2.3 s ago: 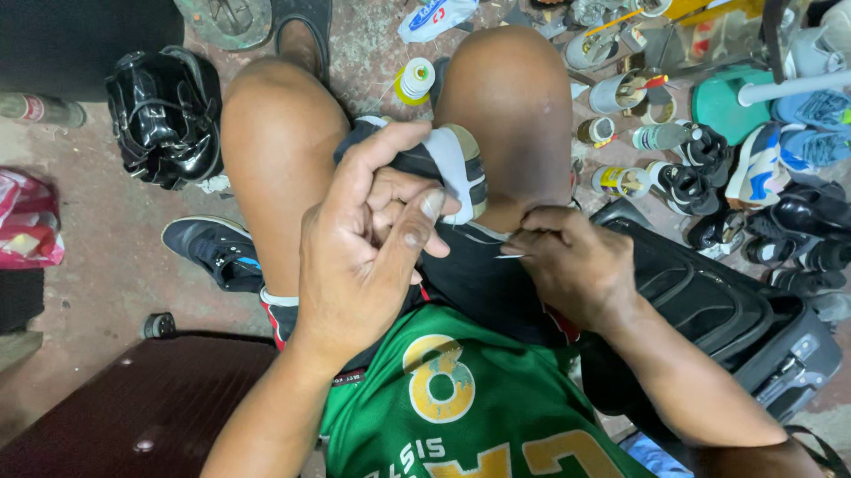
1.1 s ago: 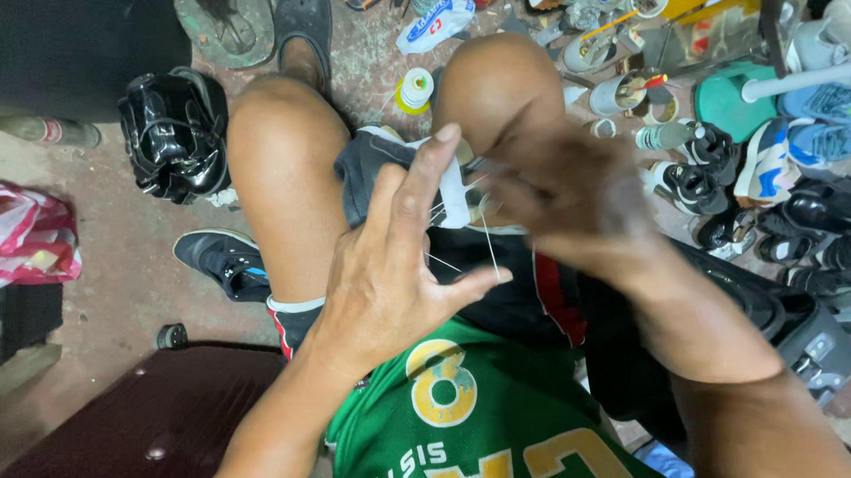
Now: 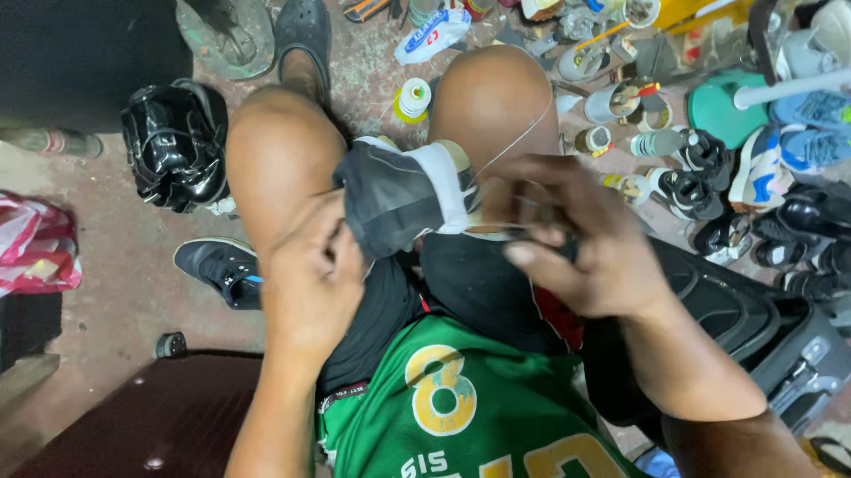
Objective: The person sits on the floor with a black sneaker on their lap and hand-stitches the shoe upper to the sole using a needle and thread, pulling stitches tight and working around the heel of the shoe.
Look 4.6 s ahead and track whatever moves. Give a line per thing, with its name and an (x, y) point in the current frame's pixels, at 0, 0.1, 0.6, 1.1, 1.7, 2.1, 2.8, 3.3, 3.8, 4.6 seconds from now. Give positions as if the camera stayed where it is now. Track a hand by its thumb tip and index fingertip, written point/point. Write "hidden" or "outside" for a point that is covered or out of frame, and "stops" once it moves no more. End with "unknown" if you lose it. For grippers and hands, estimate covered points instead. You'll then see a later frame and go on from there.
black sneaker with white sole: (399, 193) (404, 190) (416, 171) (419, 171) (424, 178) (418, 173) (431, 182) (424, 185) (424, 186) (396, 163)
stitching awl with wooden handle: (529, 226) (496, 197) (555, 224) (564, 220) (568, 228) (551, 231) (566, 213) (578, 198) (614, 244) hidden
white stitching thread: (503, 157) (517, 137) (559, 206) (563, 214) (335, 241) (265, 240) (283, 224) (286, 221) (305, 223) (267, 216)
left hand: (342, 228)/(352, 212) (376, 229)/(390, 225) (465, 234)/(454, 230) (461, 245)/(457, 217) (202, 240)/(184, 285) (443, 239)/(432, 235) (458, 243)/(436, 238) (452, 251)/(433, 251) (435, 250)/(441, 237) (464, 226)/(458, 221)
right hand: (506, 252)/(516, 168) (461, 249)/(471, 155) (502, 244)/(543, 180) (511, 239)/(553, 180) (508, 243)/(552, 185) (494, 246)/(535, 186) (583, 254)/(589, 156) (579, 210)/(575, 204) (615, 225)/(606, 247) (485, 164)/(504, 181)

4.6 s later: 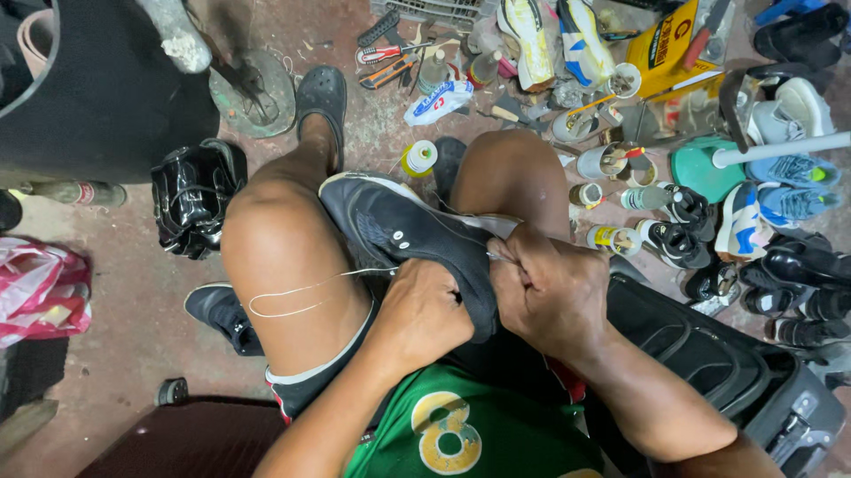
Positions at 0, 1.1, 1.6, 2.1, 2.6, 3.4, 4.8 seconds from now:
black sneaker with white sole: (415, 236) (446, 253) (453, 247) (443, 201) (437, 206) (409, 245) (414, 192)
stitching awl with wooden handle: hidden (587, 293) (718, 239) (640, 223) (559, 207) (534, 237) hidden
white stitching thread: (303, 289) (338, 323) (565, 231) (426, 249) (472, 330) hidden (530, 297)
left hand: (476, 296)/(471, 290) (496, 310)/(469, 315) (455, 245)/(476, 239) (552, 337)/(485, 315) (435, 383)/(430, 372) (381, 386)/(399, 308) (421, 260)/(423, 230)
right hand: (497, 245)/(514, 260) (594, 250)/(585, 272) (731, 210)/(704, 206) (580, 209)/(500, 185) (591, 256)/(501, 212) (579, 294)/(488, 237) (602, 299)/(598, 300)

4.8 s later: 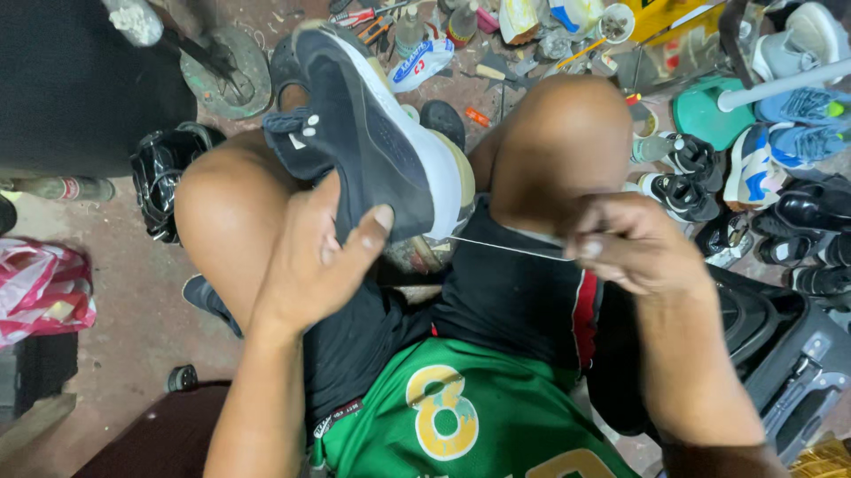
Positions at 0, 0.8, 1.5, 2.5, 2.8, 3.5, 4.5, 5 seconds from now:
black sneaker with white sole: (372, 143) (372, 139) (381, 144) (379, 143) (380, 143) (368, 151) (365, 163) (373, 166)
stitching awl with wooden handle: hidden (658, 180) hidden (530, 248) (530, 250) (488, 227) (495, 231) (524, 231)
white stitching thread: (508, 248) (559, 245) (605, 228) (485, 280) (485, 280) (485, 280) (389, 226) (385, 235)
left hand: (385, 215)/(388, 185) (398, 207)/(383, 186) (421, 184)/(393, 179) (431, 188)/(400, 184) (432, 191)/(408, 185) (449, 210)/(433, 215) (360, 230)/(371, 208) (352, 244)/(349, 247)
right hand: (588, 247)/(585, 249) (657, 183)/(655, 156) (777, 76)/(758, 62) (509, 238)/(483, 210) (508, 238)/(484, 211) (500, 247)/(489, 225) (495, 231)/(496, 223) (502, 231)/(503, 219)

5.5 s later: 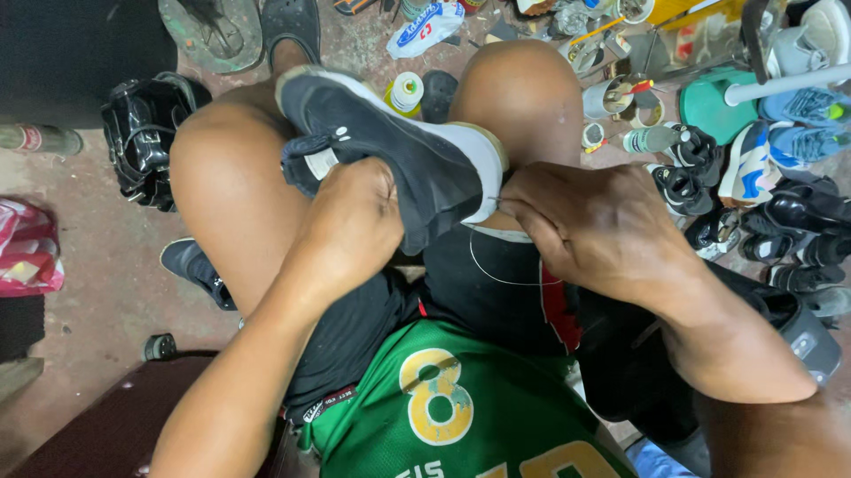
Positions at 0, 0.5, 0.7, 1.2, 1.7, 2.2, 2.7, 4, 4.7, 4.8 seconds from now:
black sneaker with white sole: (396, 153) (408, 170) (405, 171) (406, 174) (416, 173) (413, 172) (407, 161) stops
stitching awl with wooden handle: (503, 200) (492, 201) (488, 202) (498, 194) (508, 186) (547, 172) (504, 214) hidden (495, 199) hidden
white stitching thread: (495, 276) (494, 278) (493, 278) (486, 280) (480, 280) (508, 185) (481, 211) (555, 253) (488, 242) (483, 238)
left hand: (412, 184)/(400, 199) (438, 197)/(438, 206) (437, 200)/(444, 196) (439, 203)/(448, 193) (428, 202)/(454, 187) (387, 212)/(415, 197) (449, 249)/(438, 207) (457, 244)/(486, 176) (487, 254)/(455, 125) (490, 261)/(451, 122)
right hand: (512, 213)/(515, 199) (502, 212)/(509, 197) (499, 212)/(507, 203) (508, 222)/(505, 201) (506, 201)/(544, 178) (550, 188)/(599, 166) (510, 219)/(568, 213) (648, 257)/(650, 259) (450, 196)/(470, 180) (484, 170)/(504, 159)

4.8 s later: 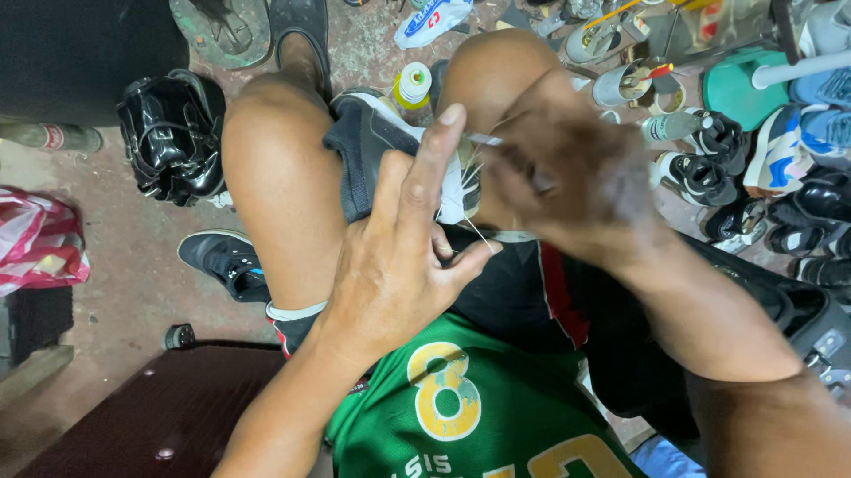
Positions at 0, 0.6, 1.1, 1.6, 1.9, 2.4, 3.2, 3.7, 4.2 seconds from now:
black sneaker with white sole: (379, 149) (379, 149) (379, 149) (409, 171) (428, 166) (417, 176) (404, 196) (402, 206) (399, 202)
stitching awl with wooden handle: hidden hidden hidden (512, 192) (575, 208) (557, 215) (515, 227) (546, 223) (587, 218)
white stitching thread: (479, 232) (482, 243) (479, 257) (470, 203) (550, 201) (351, 240) (271, 246) (277, 242) (498, 148)
left hand: (488, 255)/(440, 114) (516, 279)/(442, 97) (431, 243)/(420, 156) (376, 206)/(402, 168) (476, 227)/(464, 196) (254, 261)/(241, 300) (422, 233)/(417, 220) (430, 248)/(424, 230) (426, 242)/(411, 241)
right hand: (482, 162)/(502, 151) (665, 113)/(650, 100) (532, 220)/(517, 198) (466, 241)/(477, 130) (506, 244)/(544, 156) (491, 244)/(520, 174) (456, 255)/(477, 183) (530, 185)/(458, 114) (545, 237)/(554, 233)

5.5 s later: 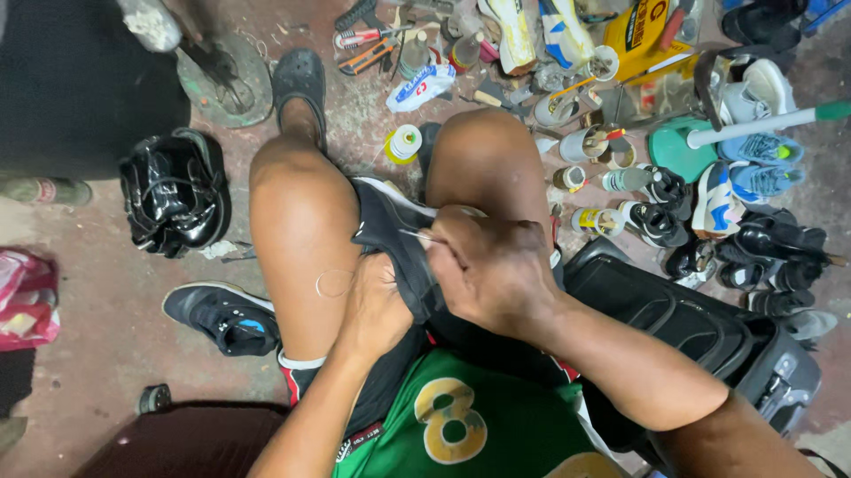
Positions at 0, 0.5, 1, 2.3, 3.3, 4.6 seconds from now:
black sneaker with white sole: (396, 236) (421, 244) (392, 181) (408, 186) (385, 179) (421, 181)
stitching awl with wooden handle: hidden (540, 268) (659, 209) (510, 265) hidden (564, 238)
white stitching thread: (338, 283) (327, 297) (521, 226) (547, 241) (547, 241) (441, 269)
left hand: (434, 263)/(430, 270) (436, 284)/(435, 273) (450, 238)/(420, 237) (446, 244)/(426, 240) (460, 246)/(445, 243) (391, 263)/(371, 217)
right hand: (428, 242)/(441, 244) (536, 221)/(513, 249) (670, 192)/(644, 205) (528, 281)/(505, 245) (486, 261)/(490, 257) (555, 238)/(556, 233)

